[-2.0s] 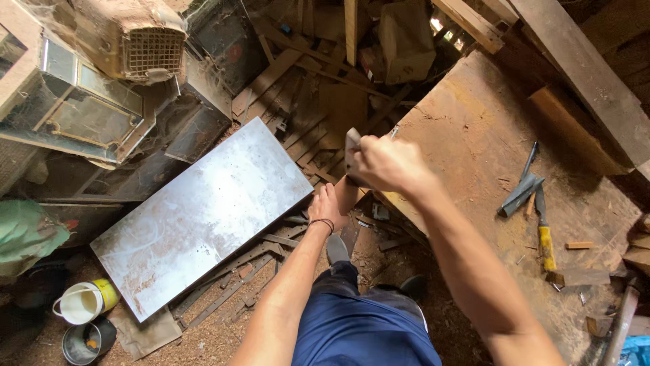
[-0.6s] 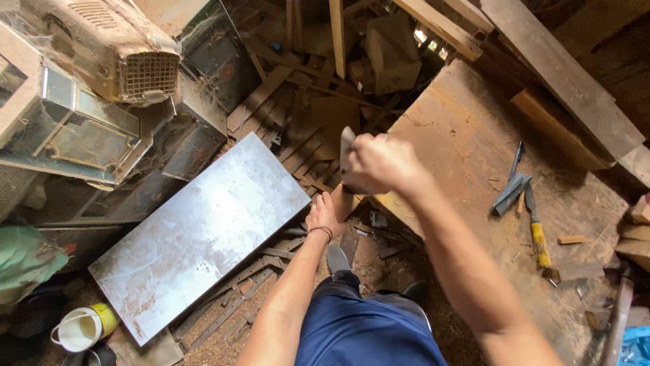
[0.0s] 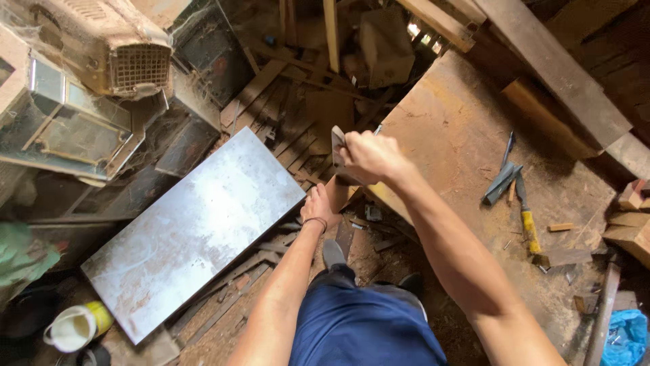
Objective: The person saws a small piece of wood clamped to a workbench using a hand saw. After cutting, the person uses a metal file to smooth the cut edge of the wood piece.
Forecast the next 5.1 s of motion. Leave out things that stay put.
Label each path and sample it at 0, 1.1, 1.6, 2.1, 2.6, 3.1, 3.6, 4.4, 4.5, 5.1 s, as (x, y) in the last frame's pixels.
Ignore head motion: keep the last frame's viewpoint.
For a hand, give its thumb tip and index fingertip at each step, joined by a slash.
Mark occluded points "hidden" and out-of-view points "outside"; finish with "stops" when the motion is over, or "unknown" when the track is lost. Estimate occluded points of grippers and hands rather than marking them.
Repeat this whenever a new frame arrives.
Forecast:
hand saw with wooden handle: (340, 161) (335, 159) (333, 162) (341, 164) (356, 163) (355, 162) (348, 164) (356, 162) (343, 164) (336, 165)
right hand: (344, 149)/(356, 160) (340, 153)/(350, 155) (335, 157)/(342, 156) (345, 155)/(354, 157) (378, 143)/(389, 156) (373, 145)/(382, 155) (365, 149)/(374, 154) (373, 144)/(380, 154) (352, 155)/(363, 159) (339, 157)/(352, 158)

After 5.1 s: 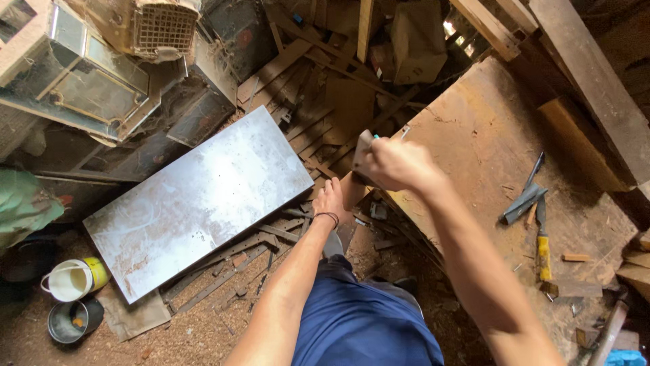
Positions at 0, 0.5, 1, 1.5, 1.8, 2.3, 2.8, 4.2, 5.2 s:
hand saw with wooden handle: (363, 163) (383, 166) (384, 164) (378, 162) (375, 166) (382, 164) (374, 161) (356, 162) (372, 156)
left hand: (350, 214)/(334, 179) (345, 215)/(333, 184) (345, 216)/(330, 181) (348, 212)/(331, 182) (343, 215)/(332, 174) stops
right hand: (367, 155)/(379, 158) (406, 154)/(412, 156) (411, 159)/(415, 167) (402, 160)/(407, 167) (394, 157)/(400, 173) (398, 152)/(403, 168) (386, 157)/(395, 165) (355, 165)/(364, 167) (387, 163)/(390, 174)

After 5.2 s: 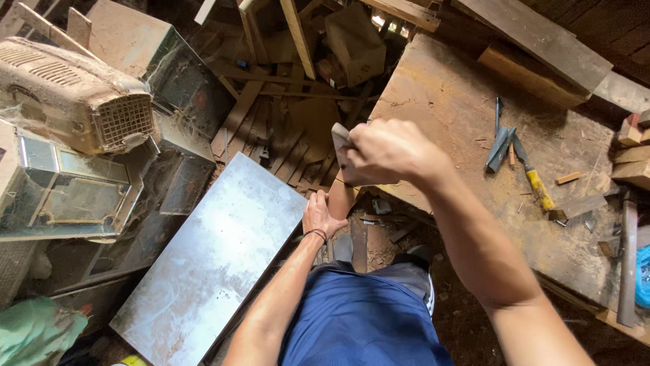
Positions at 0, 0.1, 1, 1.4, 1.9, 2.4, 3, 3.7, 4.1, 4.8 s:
hand saw with wooden handle: (346, 161) (348, 162) (338, 163) (337, 159) (327, 164) (329, 164) (351, 161) (335, 163) (331, 164) (326, 158)
right hand: (361, 162)/(369, 169) (361, 155)/(371, 164) (344, 168)/(350, 175) (344, 156)/(355, 165) (331, 164)/(343, 166) (330, 165)/(342, 170) (364, 161)/(378, 170) (342, 164)/(355, 168) (333, 173)/(345, 172) (332, 169)/(344, 168)

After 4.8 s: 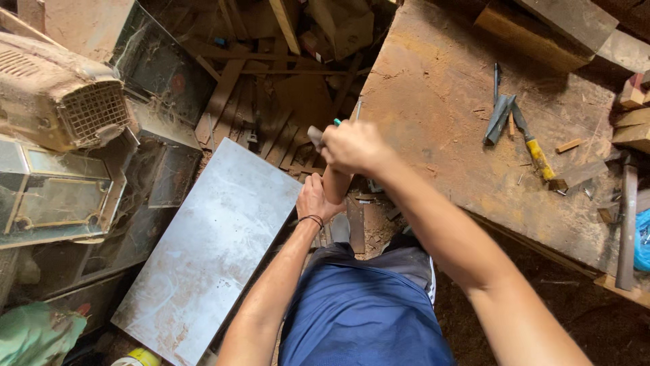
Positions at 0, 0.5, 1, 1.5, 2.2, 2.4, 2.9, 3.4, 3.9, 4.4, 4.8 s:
hand saw with wooden handle: (318, 140) (320, 151) (326, 152) (341, 145) (321, 143) (335, 143) (370, 186) (422, 220) (438, 210) (423, 195) (358, 171)
left hand: (344, 206)/(320, 182) (341, 204)/(321, 183) (342, 206)/(320, 185) (342, 207)/(320, 184) (342, 203)/(319, 182) (342, 208)/(319, 183) (338, 209)/(318, 185) (336, 204)/(316, 179) (326, 204)/(307, 175) (326, 204)/(308, 177) (331, 202)/(309, 177)
right hand: (324, 151)/(338, 150) (323, 158)/(335, 156) (335, 159)/(346, 158) (356, 150)/(368, 159) (326, 150)/(339, 151) (360, 148)/(367, 155) (409, 219)/(407, 213) (459, 257)/(460, 260) (486, 240)/(493, 249) (475, 225)/(481, 230) (395, 191)/(402, 192)

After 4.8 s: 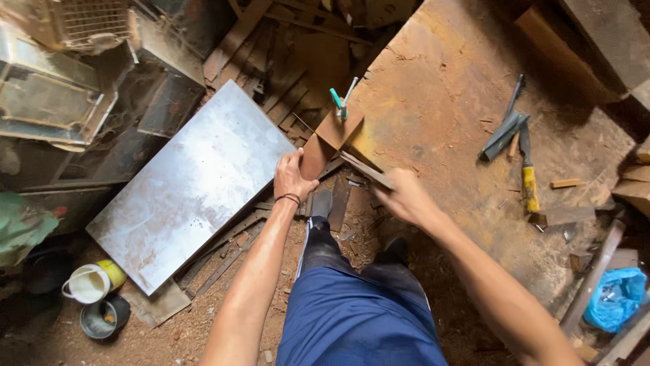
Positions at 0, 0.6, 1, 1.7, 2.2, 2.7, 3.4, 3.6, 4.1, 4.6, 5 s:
hand saw with wooden handle: (347, 158) (368, 175) (325, 146) (365, 177) (358, 171) (344, 155) (325, 147) (387, 186) (396, 213) (399, 212) (382, 193)
left hand: (316, 182)/(300, 151) (313, 183)/(296, 154) (312, 183)/(294, 153) (313, 185)/(294, 156) (312, 183)/(295, 155) (314, 184)/(296, 155) (315, 181)/(297, 156) (317, 186)/(295, 156) (311, 186)/(294, 153) (307, 182)/(288, 144) (305, 184)/(285, 147)
right hand: (380, 188)/(387, 191) (401, 206)/(405, 214) (352, 173)/(364, 176) (402, 220)/(399, 221) (393, 199)/(393, 203) (372, 178)/(380, 172) (350, 179)/(357, 181) (417, 223)/(421, 225) (427, 256)/(429, 256) (440, 257)/(440, 258) (418, 232)/(422, 235)

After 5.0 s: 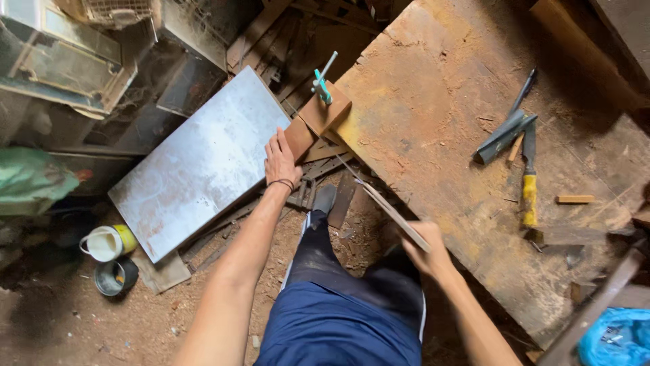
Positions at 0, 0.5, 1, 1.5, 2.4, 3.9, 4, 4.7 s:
hand saw with wooden handle: (368, 189) (336, 158) (342, 154) (351, 162) (312, 137) (299, 128) (320, 145) (287, 121)
right hand: (400, 236)/(403, 239) (370, 199)/(379, 214) (377, 195)/(388, 201) (385, 202)/(397, 212) (346, 172)/(356, 183) (317, 150)/(335, 152) (332, 165)/(344, 167) (308, 153)/(317, 154)

